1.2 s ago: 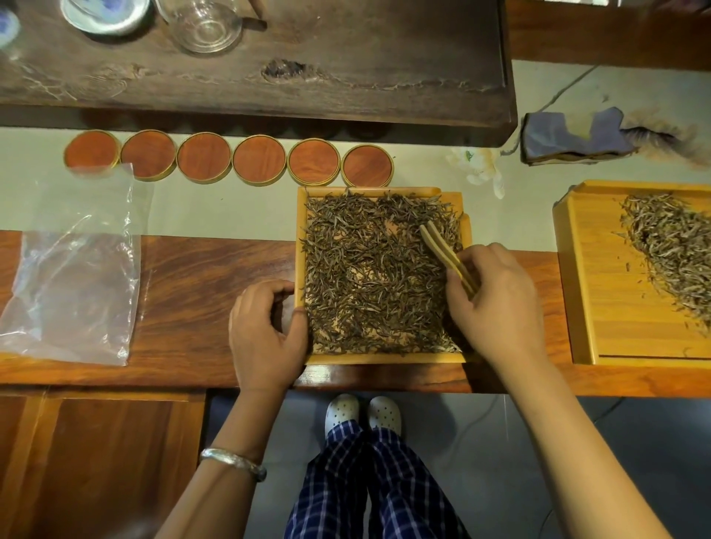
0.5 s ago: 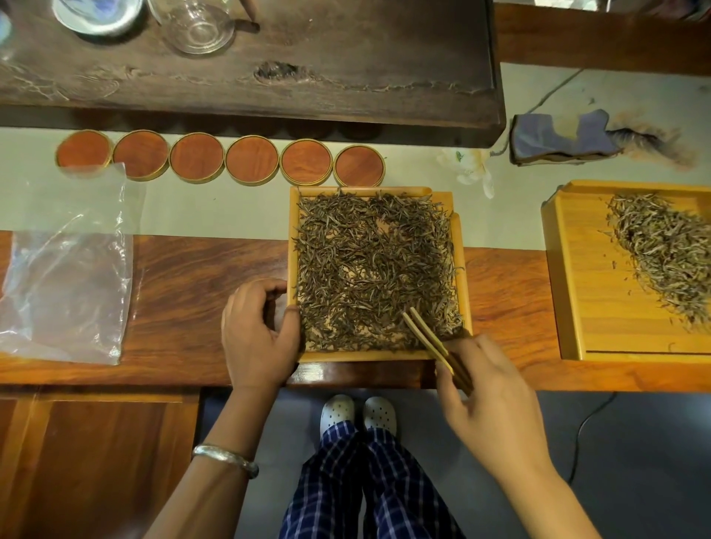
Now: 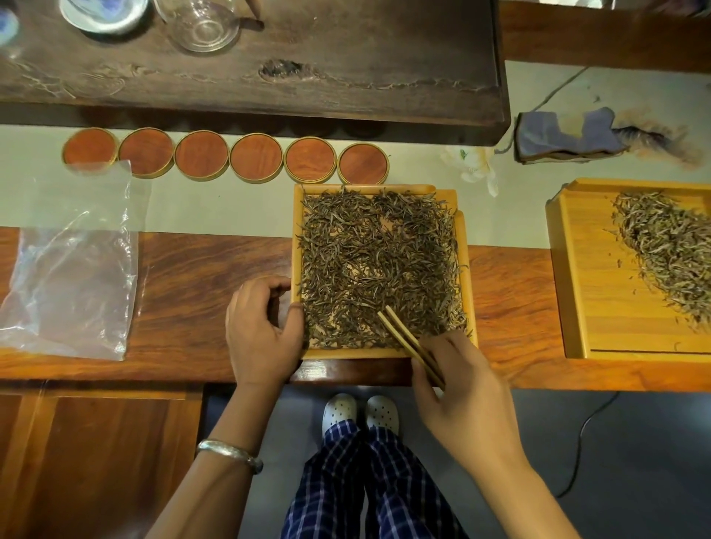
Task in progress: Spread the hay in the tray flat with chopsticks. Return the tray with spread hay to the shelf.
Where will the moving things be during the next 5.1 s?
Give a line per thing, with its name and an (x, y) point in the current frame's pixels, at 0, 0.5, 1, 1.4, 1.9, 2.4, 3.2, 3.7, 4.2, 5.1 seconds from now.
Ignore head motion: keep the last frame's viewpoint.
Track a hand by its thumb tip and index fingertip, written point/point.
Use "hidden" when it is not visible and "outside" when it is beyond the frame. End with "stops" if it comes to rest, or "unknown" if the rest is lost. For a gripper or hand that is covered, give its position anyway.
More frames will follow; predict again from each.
square wooden tray of hay: (381, 271) (381, 271) (381, 271) (381, 271) (381, 271) (381, 271) (383, 273) (353, 269) hidden hidden
bamboo chopstick tongs: (413, 348) (430, 296) (434, 108) (431, 110) (430, 102) (435, 111) (435, 111) (435, 111) (435, 111) hidden
left hand: (292, 301)/(290, 286) (293, 300)/(291, 285) (295, 300)/(292, 283) (295, 300)/(292, 283) (294, 300)/(292, 284) (295, 301)/(292, 284) (292, 300)/(299, 272) (234, 312)/(241, 260) unknown
right hand: (418, 362)/(420, 357) (431, 319)/(435, 308) (429, 100)/(444, 101) (425, 103)/(443, 104) (419, 89)/(448, 86) (509, 266)/(505, 258) (476, 272)/(455, 286) (465, 260)/(444, 275) outside unknown

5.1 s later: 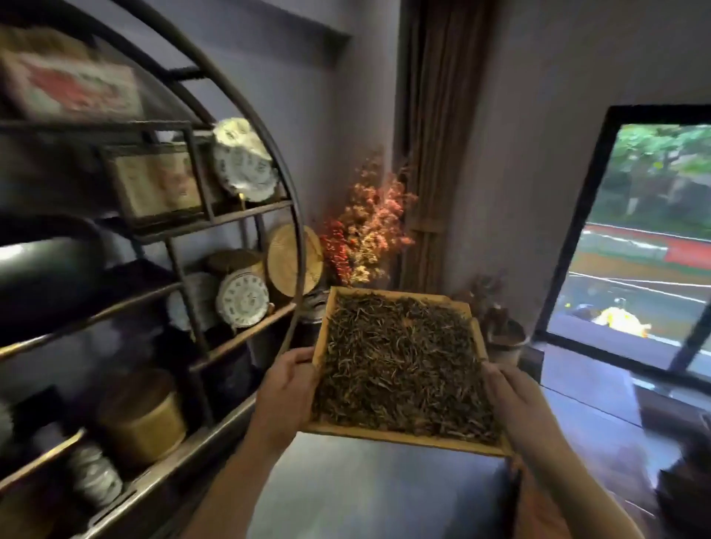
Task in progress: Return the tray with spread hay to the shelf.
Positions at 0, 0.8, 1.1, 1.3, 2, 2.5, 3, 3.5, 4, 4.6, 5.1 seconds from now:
square wooden tray of hay: (404, 367) outside outside outside outside outside outside outside outside outside outside
left hand: (317, 361)/(326, 353) outside outside outside outside outside outside outside outside outside outside
right hand: (483, 365)/(470, 384) (96, 354)/(86, 378) outside outside outside outside outside outside outside outside outside

